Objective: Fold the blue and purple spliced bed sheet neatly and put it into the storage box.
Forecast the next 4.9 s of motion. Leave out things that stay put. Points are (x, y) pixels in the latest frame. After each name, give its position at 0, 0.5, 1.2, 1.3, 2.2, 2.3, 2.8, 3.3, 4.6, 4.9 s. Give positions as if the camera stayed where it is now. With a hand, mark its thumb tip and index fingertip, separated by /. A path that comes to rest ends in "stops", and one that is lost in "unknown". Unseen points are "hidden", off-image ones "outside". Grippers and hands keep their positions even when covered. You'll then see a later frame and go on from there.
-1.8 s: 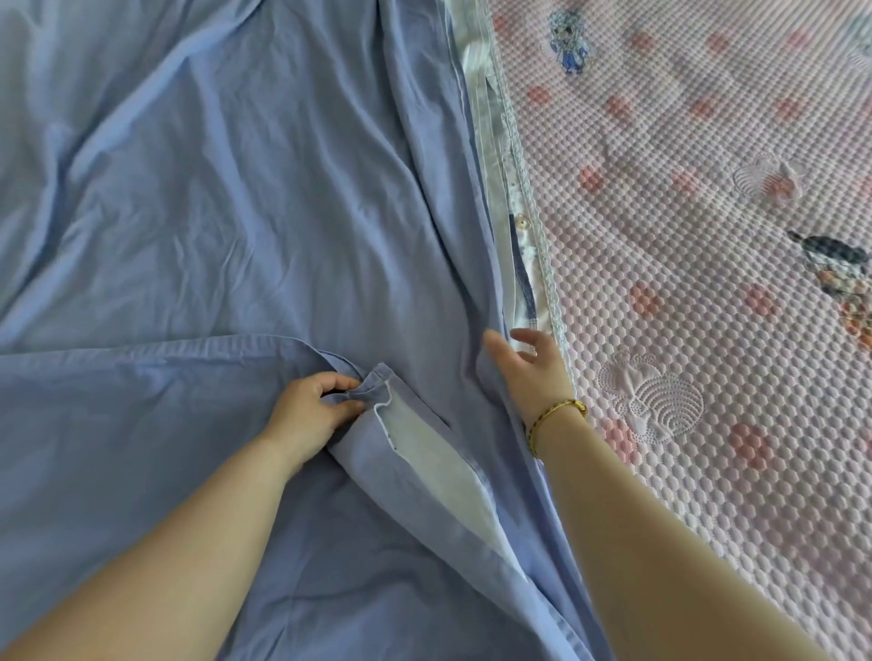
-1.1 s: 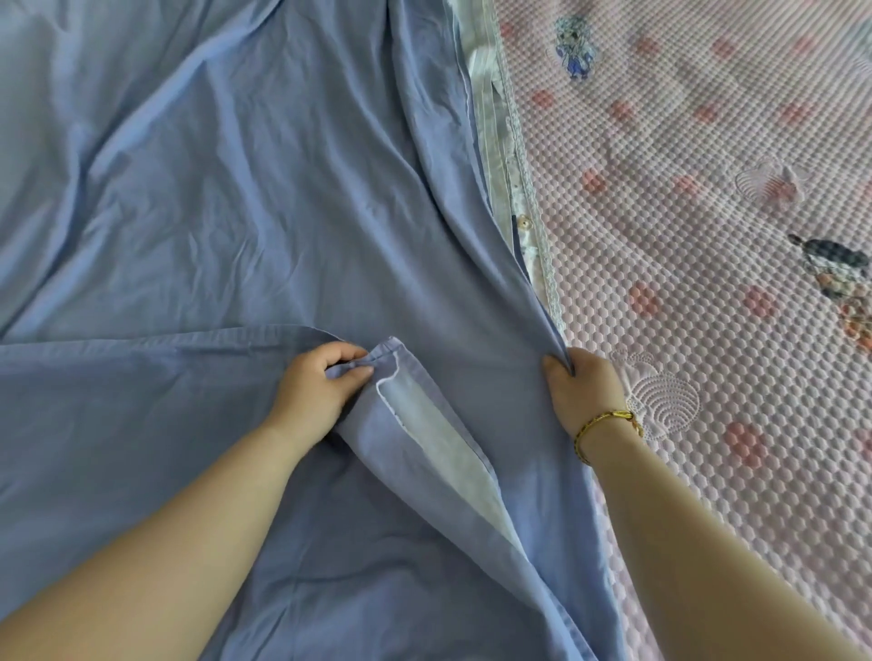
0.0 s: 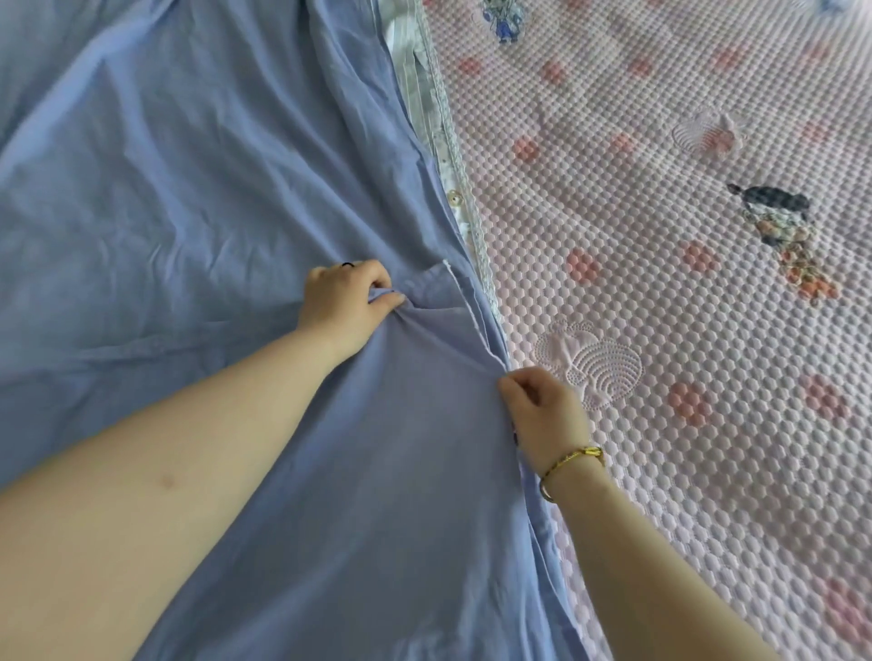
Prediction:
blue and purple spliced bed sheet: (218, 238) (205, 291) (45, 471) outside outside outside (174, 585) (196, 444) (187, 403) (114, 405)
left hand: (397, 280)/(378, 278) (389, 456)/(370, 393) outside outside outside outside outside outside/(355, 511) (381, 471)/(315, 409) (289, 556)/(254, 502)
right hand: (496, 377)/(499, 394) (485, 493)/(475, 516) outside outside outside outside (658, 588)/(647, 589) (672, 568)/(669, 562) (493, 415)/(520, 405) (551, 405)/(582, 361)

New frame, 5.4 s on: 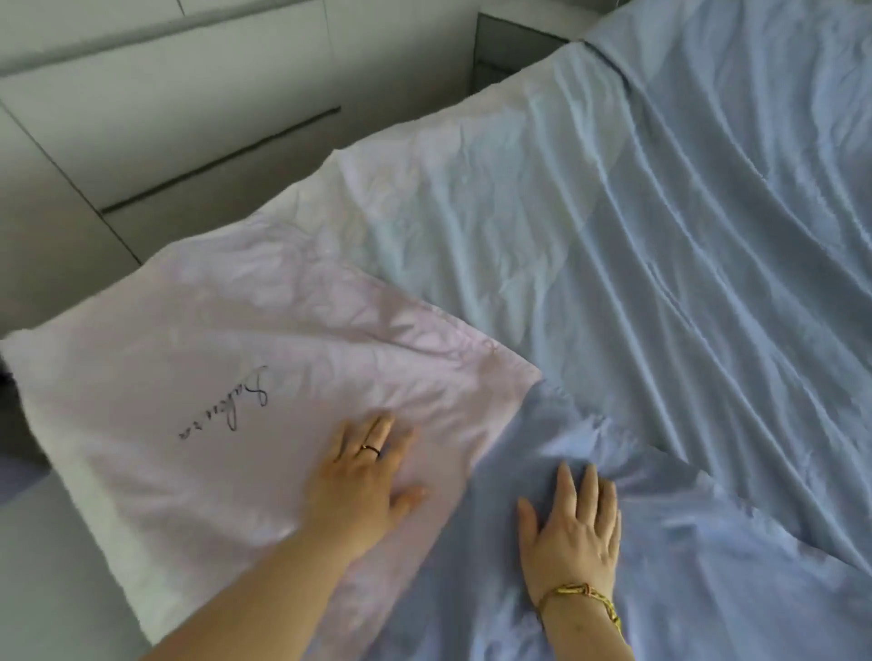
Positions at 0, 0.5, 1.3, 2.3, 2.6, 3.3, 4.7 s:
blue and purple spliced bed sheet: (559, 313) (339, 245) (309, 238) (401, 296) (401, 316) (323, 240) hidden
left hand: (425, 488)/(394, 476) (151, 323)/(140, 277) (134, 325)/(108, 300) (43, 360)/(55, 364) (75, 334)/(79, 355) outside/(46, 324) outside
right hand: (524, 482)/(567, 440) (297, 327)/(325, 318) (284, 247)/(298, 226) (160, 479)/(217, 418) (147, 555)/(113, 538) (162, 532)/(123, 531) unknown

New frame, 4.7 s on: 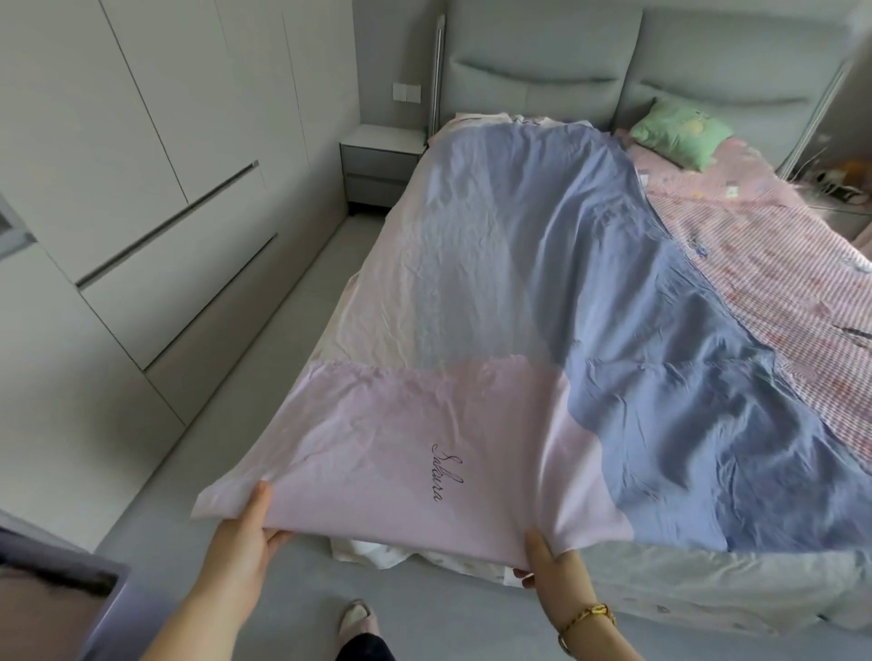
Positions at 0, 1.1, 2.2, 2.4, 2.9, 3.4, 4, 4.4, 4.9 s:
blue and purple spliced bed sheet: (538, 320) (488, 227) (576, 269) (588, 281) (613, 267) (629, 270) (621, 261) (646, 274) (688, 260)
left hand: (262, 472)/(270, 453) (361, 269)/(344, 270) (604, 339)/(603, 327) (666, 373)/(658, 356) (626, 315)/(616, 320) (728, 346)/(725, 348) (638, 327)/(644, 332) (686, 330)/(675, 331) (688, 274)/(679, 272)
right hand: (523, 530)/(515, 540) (477, 281)/(484, 275) (682, 381)/(691, 372) (715, 396)/(717, 393) (747, 372)/(756, 373) (750, 333)/(745, 334) (792, 366)/(775, 357) (768, 381)/(762, 354) (759, 362)/(766, 362)

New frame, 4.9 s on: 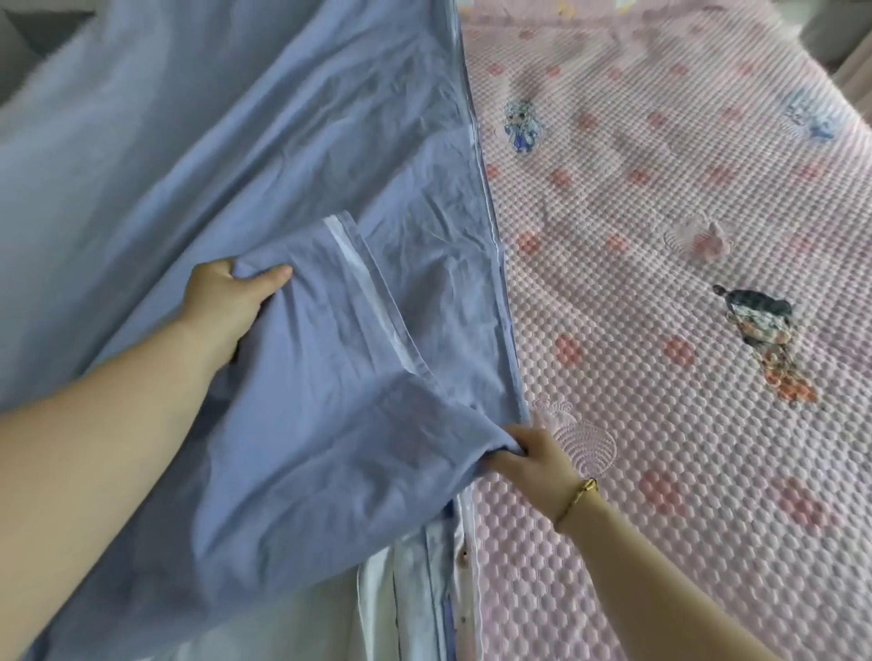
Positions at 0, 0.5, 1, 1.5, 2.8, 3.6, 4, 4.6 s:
blue and purple spliced bed sheet: (245, 232) (362, 215) (412, 256) (359, 267) (156, 300) (103, 311) (1, 316) outside
left hand: (289, 262)/(280, 256) (503, 240)/(485, 268) (524, 281)/(498, 303) (454, 291)/(436, 290) (158, 340)/(123, 342) outside outside outside
right hand: (481, 459)/(479, 473) (666, 525)/(726, 623) (627, 536)/(638, 563) (601, 493)/(629, 543) (314, 387)/(344, 347) (310, 389)/(343, 353) (51, 449)/(76, 391) outside/(8, 428)

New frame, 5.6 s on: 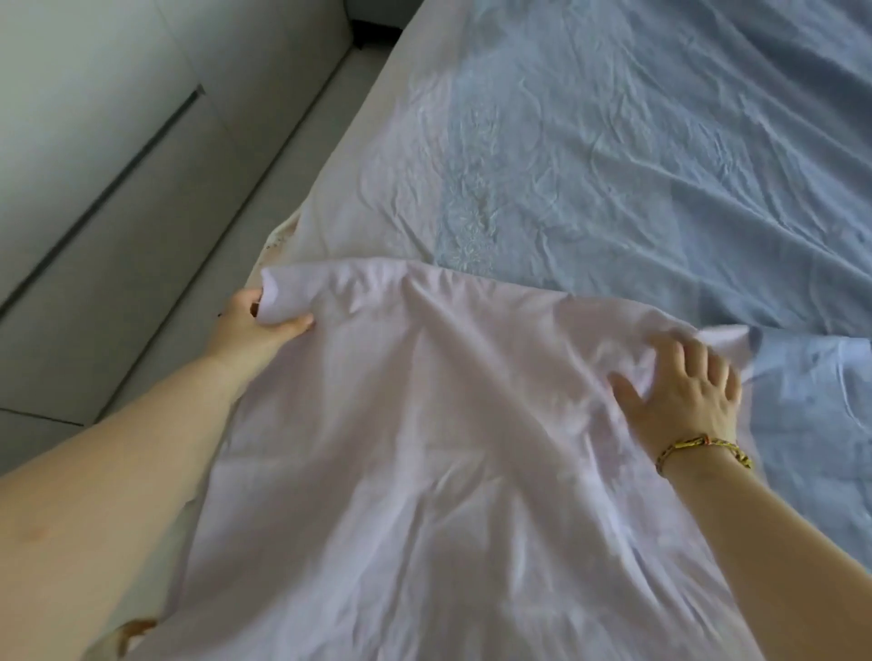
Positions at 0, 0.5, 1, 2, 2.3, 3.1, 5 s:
blue and purple spliced bed sheet: (599, 259) (536, 232) (568, 256) (810, 351) (846, 435) (755, 438) hidden
left hand: (312, 316)/(285, 300) (263, 341)/(243, 336) (173, 484)/(164, 519) (285, 597)/(312, 589) outside/(135, 637) outside outside
right hand: (603, 369)/(638, 329) (573, 319)/(584, 266) (457, 478)/(478, 405) outside outside outside unknown

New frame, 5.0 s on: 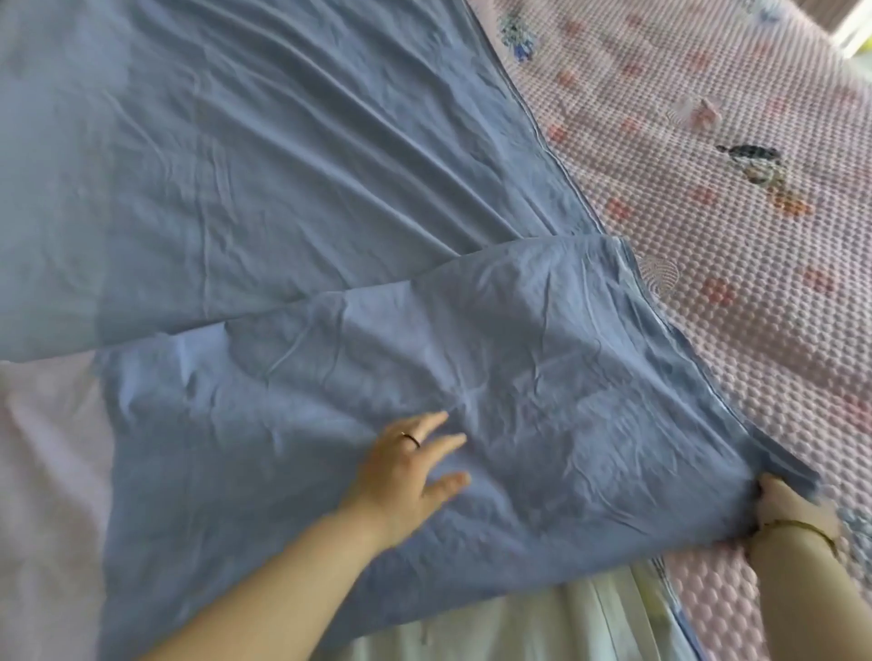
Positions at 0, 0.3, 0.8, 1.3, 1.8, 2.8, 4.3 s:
blue and purple spliced bed sheet: hidden (284, 275) (268, 257) (261, 251) (215, 259) outside outside
left hand: (477, 457)/(459, 460) (246, 354)/(229, 316) (195, 322)/(184, 327) (223, 312)/(207, 300) (215, 356)/(198, 329) outside outside

